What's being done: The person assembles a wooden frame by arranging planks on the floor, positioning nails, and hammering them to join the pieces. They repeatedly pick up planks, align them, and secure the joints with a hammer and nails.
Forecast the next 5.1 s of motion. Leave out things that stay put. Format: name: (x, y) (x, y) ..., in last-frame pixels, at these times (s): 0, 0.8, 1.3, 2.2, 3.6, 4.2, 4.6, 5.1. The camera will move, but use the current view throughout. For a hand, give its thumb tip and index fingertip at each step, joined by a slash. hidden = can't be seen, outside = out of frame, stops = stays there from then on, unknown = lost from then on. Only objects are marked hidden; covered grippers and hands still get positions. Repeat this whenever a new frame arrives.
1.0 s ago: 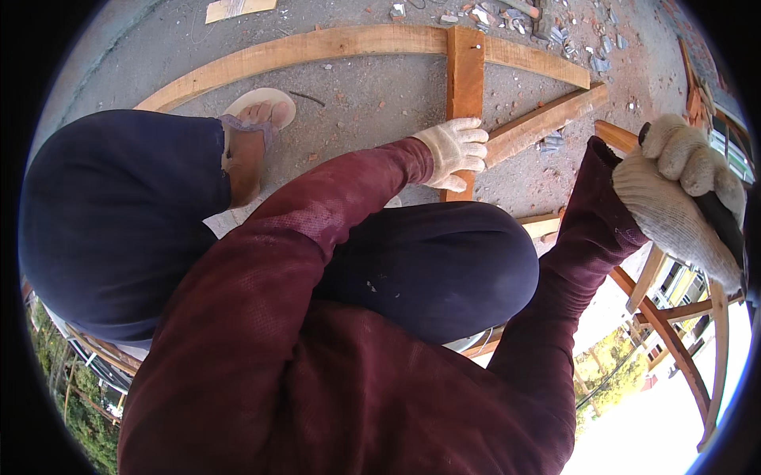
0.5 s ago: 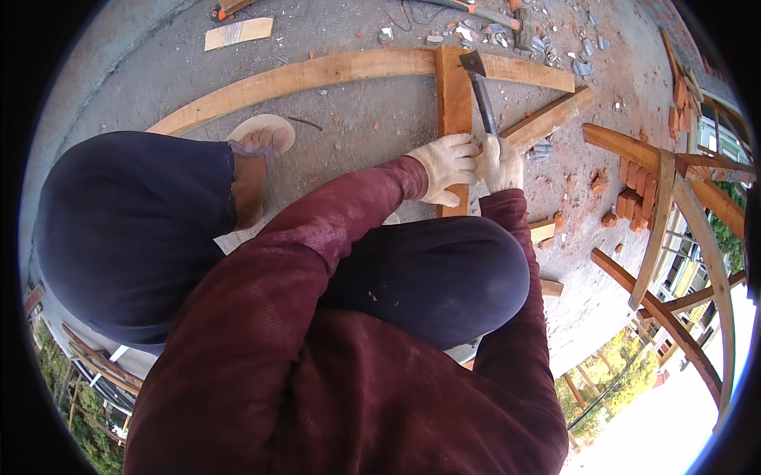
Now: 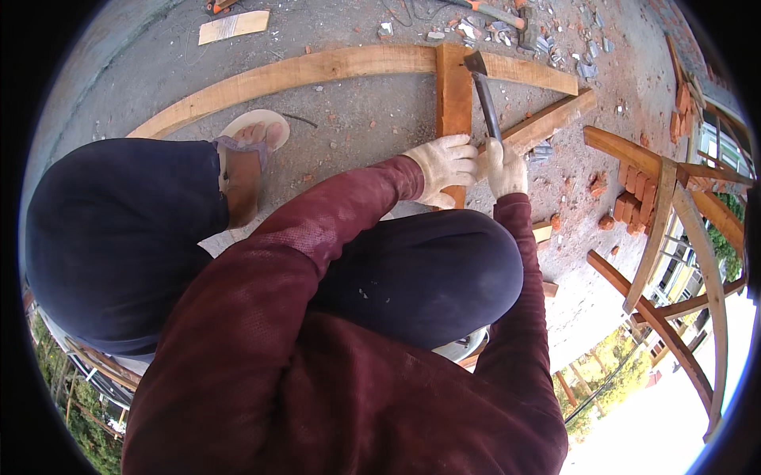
black-handled hatchet hammer: (485, 97) (535, 104) (512, 75) (534, 67) (497, 110) (466, 105) (486, 91) (472, 113)
right hand: (491, 142)/(497, 153) (509, 144)/(503, 141) (516, 132)/(502, 146) (551, 127)/(525, 139) (494, 160)/(492, 164) (482, 154)/(486, 163) (499, 144)/(486, 158) (497, 160)/(492, 165)

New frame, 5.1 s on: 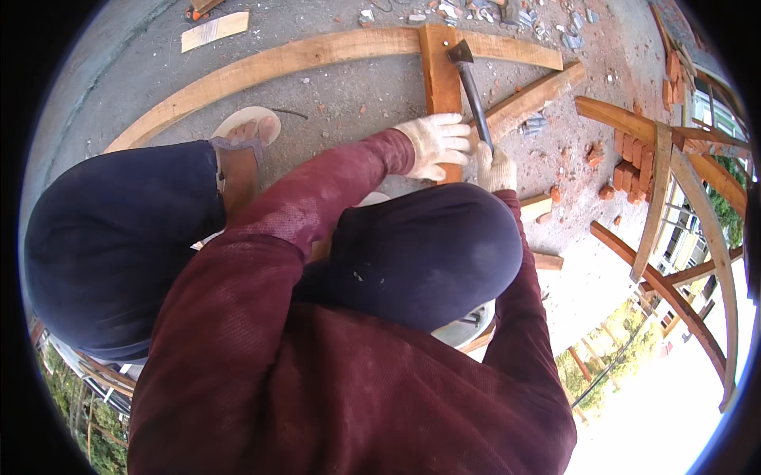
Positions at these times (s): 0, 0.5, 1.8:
black-handled hatchet hammer: (471, 91) (466, 71) (512, 58)
left hand: (444, 178)/(472, 163) (438, 176)/(462, 154) (430, 173)/(457, 157)
right hand: (498, 138)/(494, 143) (481, 105)/(486, 110) (516, 109)/(498, 120)

